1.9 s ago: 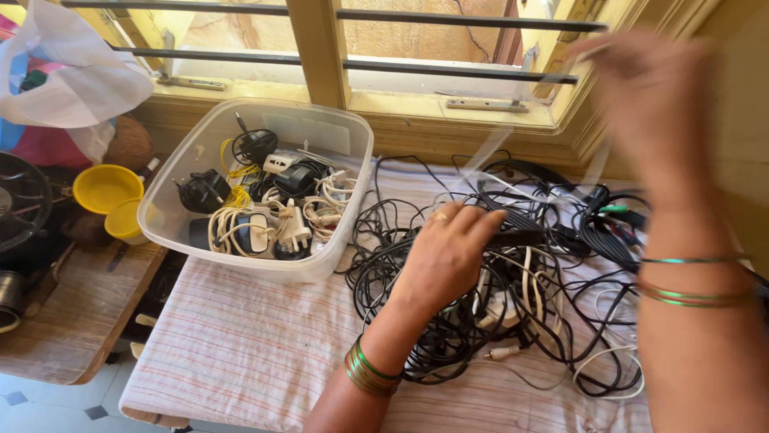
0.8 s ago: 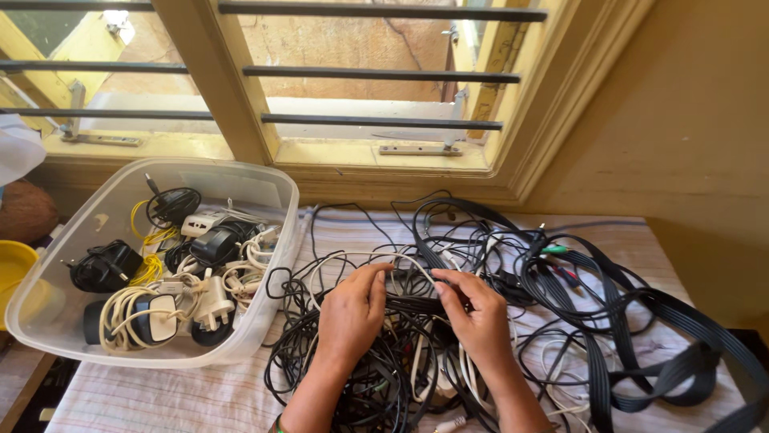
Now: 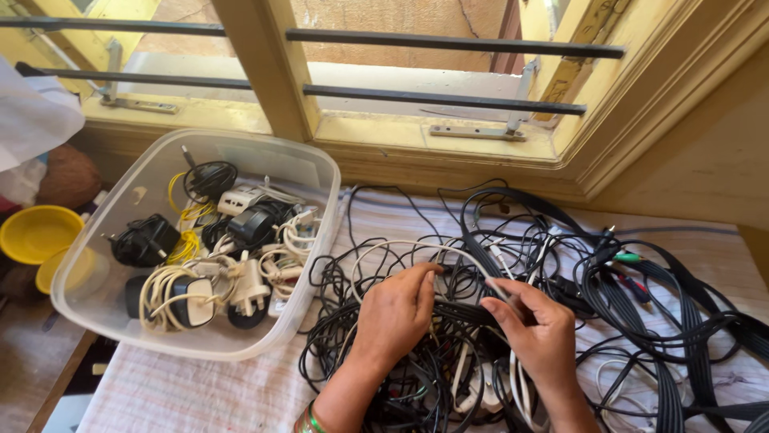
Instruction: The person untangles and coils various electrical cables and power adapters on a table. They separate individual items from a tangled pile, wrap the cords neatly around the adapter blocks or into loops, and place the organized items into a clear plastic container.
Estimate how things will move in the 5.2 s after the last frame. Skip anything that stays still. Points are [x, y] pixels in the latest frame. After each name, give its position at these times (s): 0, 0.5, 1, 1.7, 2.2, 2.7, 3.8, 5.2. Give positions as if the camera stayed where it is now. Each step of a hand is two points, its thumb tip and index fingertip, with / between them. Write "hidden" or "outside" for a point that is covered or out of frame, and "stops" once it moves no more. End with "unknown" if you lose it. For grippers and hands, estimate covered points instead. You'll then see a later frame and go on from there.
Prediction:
white USB cable: [457, 250] [590, 309] [615, 311] [548, 266] [562, 275] [691, 318] [682, 318] [509, 312]
left hand: [429, 276]/[436, 270] [501, 352]/[517, 294] [459, 310]/[477, 330] [424, 283]/[423, 245] [513, 382]/[533, 347] [457, 320]/[476, 303] [478, 351]/[504, 318] [414, 314]/[463, 303]
right hand: [489, 303]/[492, 284] [767, 329]/[719, 325] [662, 285]/[671, 271] [495, 320]/[501, 293] [487, 341]/[484, 330] [722, 343]/[670, 336] [654, 313]/[629, 294] [543, 319]/[548, 314]

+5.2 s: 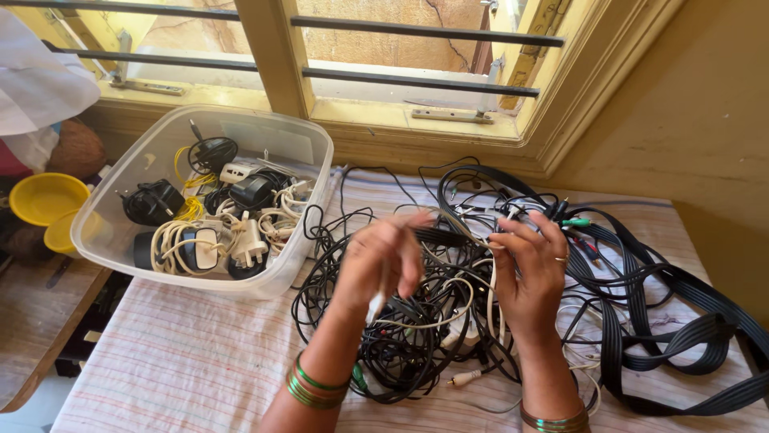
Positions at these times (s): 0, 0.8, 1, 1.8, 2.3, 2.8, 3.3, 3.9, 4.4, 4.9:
white USB cable: [463, 231] [456, 229] [457, 228] [450, 227] [449, 226] [453, 226] [460, 236] [463, 253] [454, 235] [458, 239]
left hand: [388, 228]/[426, 219] [440, 251]/[455, 203] [441, 254]/[456, 202] [443, 252]/[449, 204] [442, 251]/[448, 204] [439, 253]/[452, 210] [458, 267]/[453, 263] [449, 258]/[447, 285] [458, 256]/[450, 250] [464, 265]/[447, 265]
right hand: [492, 243]/[494, 237] [442, 273]/[439, 264] [444, 274]/[441, 264] [440, 272]/[437, 266] [440, 271]/[437, 265] [442, 269]/[439, 261] [467, 266]/[481, 263] [474, 256]/[477, 233] [475, 251]/[470, 238] [482, 250]/[480, 236]

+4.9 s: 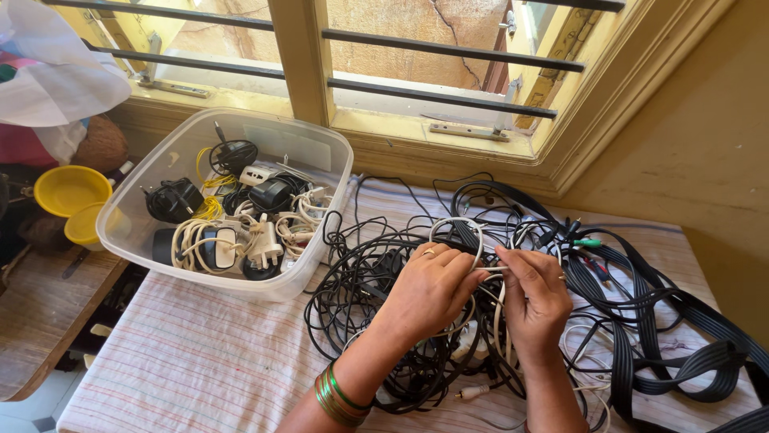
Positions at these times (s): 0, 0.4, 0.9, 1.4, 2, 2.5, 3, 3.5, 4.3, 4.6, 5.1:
white USB cable: [479, 250] [476, 251] [475, 252] [478, 251] [488, 273] [426, 270] [483, 261] [485, 267] [416, 230] [439, 237] [460, 249]
left hand: [484, 275]/[467, 274] [482, 274]/[462, 276] [480, 276]/[462, 278] [483, 275]/[464, 276] [471, 288]/[487, 310] [398, 219]/[402, 183] [487, 291]/[465, 297] [481, 284]/[479, 313] [373, 210]/[401, 182] [456, 254]/[462, 215] [468, 279]/[486, 240]
right hand: [501, 263]/[501, 249] [498, 261]/[497, 247] [496, 263]/[495, 248] [498, 263]/[498, 249] [511, 263]/[513, 254] [428, 310]/[430, 296] [482, 283]/[490, 273] [495, 281]/[497, 266] [471, 276]/[469, 264] [458, 288]/[462, 282] [479, 285]/[496, 277]

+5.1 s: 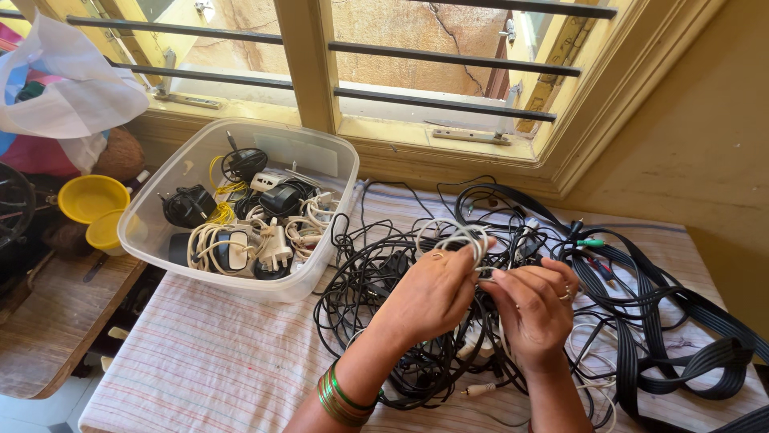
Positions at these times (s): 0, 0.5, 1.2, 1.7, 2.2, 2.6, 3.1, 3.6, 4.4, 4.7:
white USB cable: [463, 247] [482, 272] [392, 227] [492, 281] [468, 267] [474, 273] [477, 275] [452, 267] [471, 267] [472, 272]
left hand: [471, 276]/[487, 238] [460, 273]/[482, 301] [354, 208]/[369, 177] [485, 294]/[471, 321] [446, 237]/[449, 270] [455, 242]/[471, 274] [483, 261]/[483, 247] [435, 235]/[453, 232] [458, 273]/[487, 250] [459, 275]/[487, 254]
right hand: [482, 281]/[498, 274] [532, 269]/[531, 260] [435, 323]/[437, 306] [504, 276]/[506, 264] [478, 280]/[476, 251] [491, 269]/[483, 266] [491, 267]/[486, 259] [482, 273]/[471, 261] [488, 270]/[488, 249] [482, 278]/[486, 248]

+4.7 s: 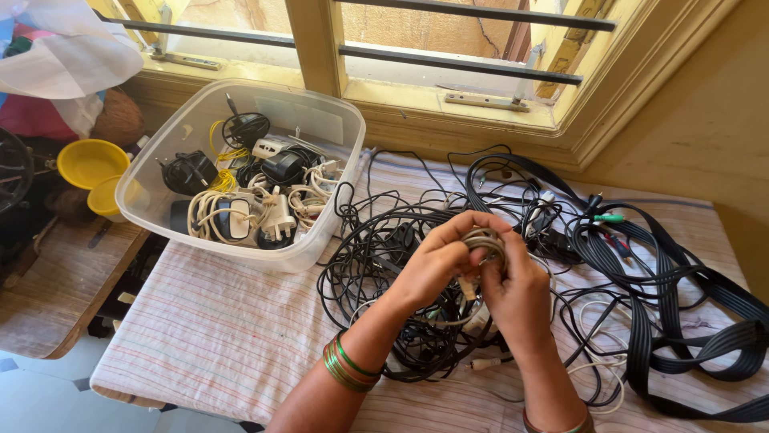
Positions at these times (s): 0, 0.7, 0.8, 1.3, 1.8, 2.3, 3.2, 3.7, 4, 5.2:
white USB cable: [481, 249] [480, 260] [484, 266] [475, 258] [501, 251] [506, 241] [495, 254] [474, 257] [500, 248] [480, 248]
left hand: [467, 252]/[498, 230] [474, 226]/[491, 235] [484, 231]/[490, 249] [467, 219]/[468, 210] [475, 230]/[494, 203] [478, 232]/[498, 206] [486, 243]/[486, 259] [464, 215]/[470, 234] [486, 235]/[482, 248] [453, 211]/[447, 239]
right hand: [491, 255]/[496, 224] [484, 257]/[500, 234] [491, 253]/[501, 243] [484, 264]/[490, 253] [542, 241]/[539, 242] [547, 248]/[547, 249] [542, 235]/[540, 218] [463, 279]/[475, 239] [507, 242]/[502, 231] [483, 258]/[462, 244]

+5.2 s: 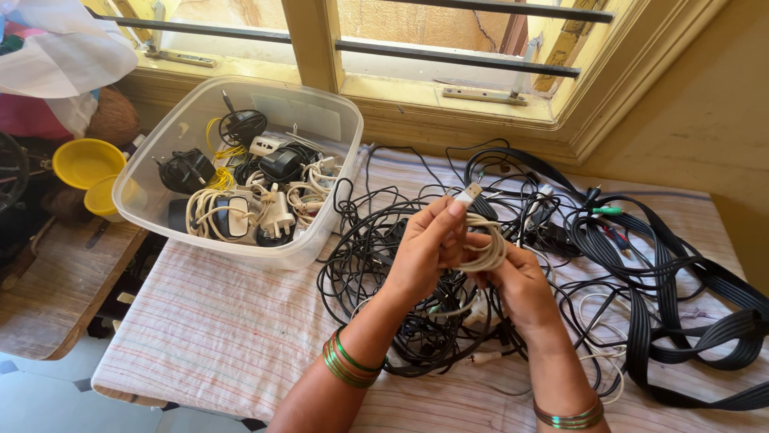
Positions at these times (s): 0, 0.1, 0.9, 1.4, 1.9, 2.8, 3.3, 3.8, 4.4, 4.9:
white USB cable: [481, 241] [476, 236] [485, 239] [484, 240] [470, 232] [485, 233] [487, 243] [496, 245] [494, 241] [495, 251]
left hand: [454, 203]/[448, 232] [447, 200]/[443, 227] [465, 208]/[466, 233] [449, 202]/[455, 225] [437, 193]/[441, 217] [471, 213]/[473, 230] [463, 204]/[481, 220] [462, 204]/[481, 221] [462, 214]/[476, 234] [494, 251]/[476, 261]
right hand: [484, 251]/[463, 237] [496, 254]/[466, 236] [501, 251]/[498, 223] [474, 275]/[494, 214] [492, 245]/[491, 237] [479, 251]/[499, 208] [488, 263]/[486, 215] [485, 259]/[518, 214] [516, 238]/[513, 212] [530, 234]/[513, 224]

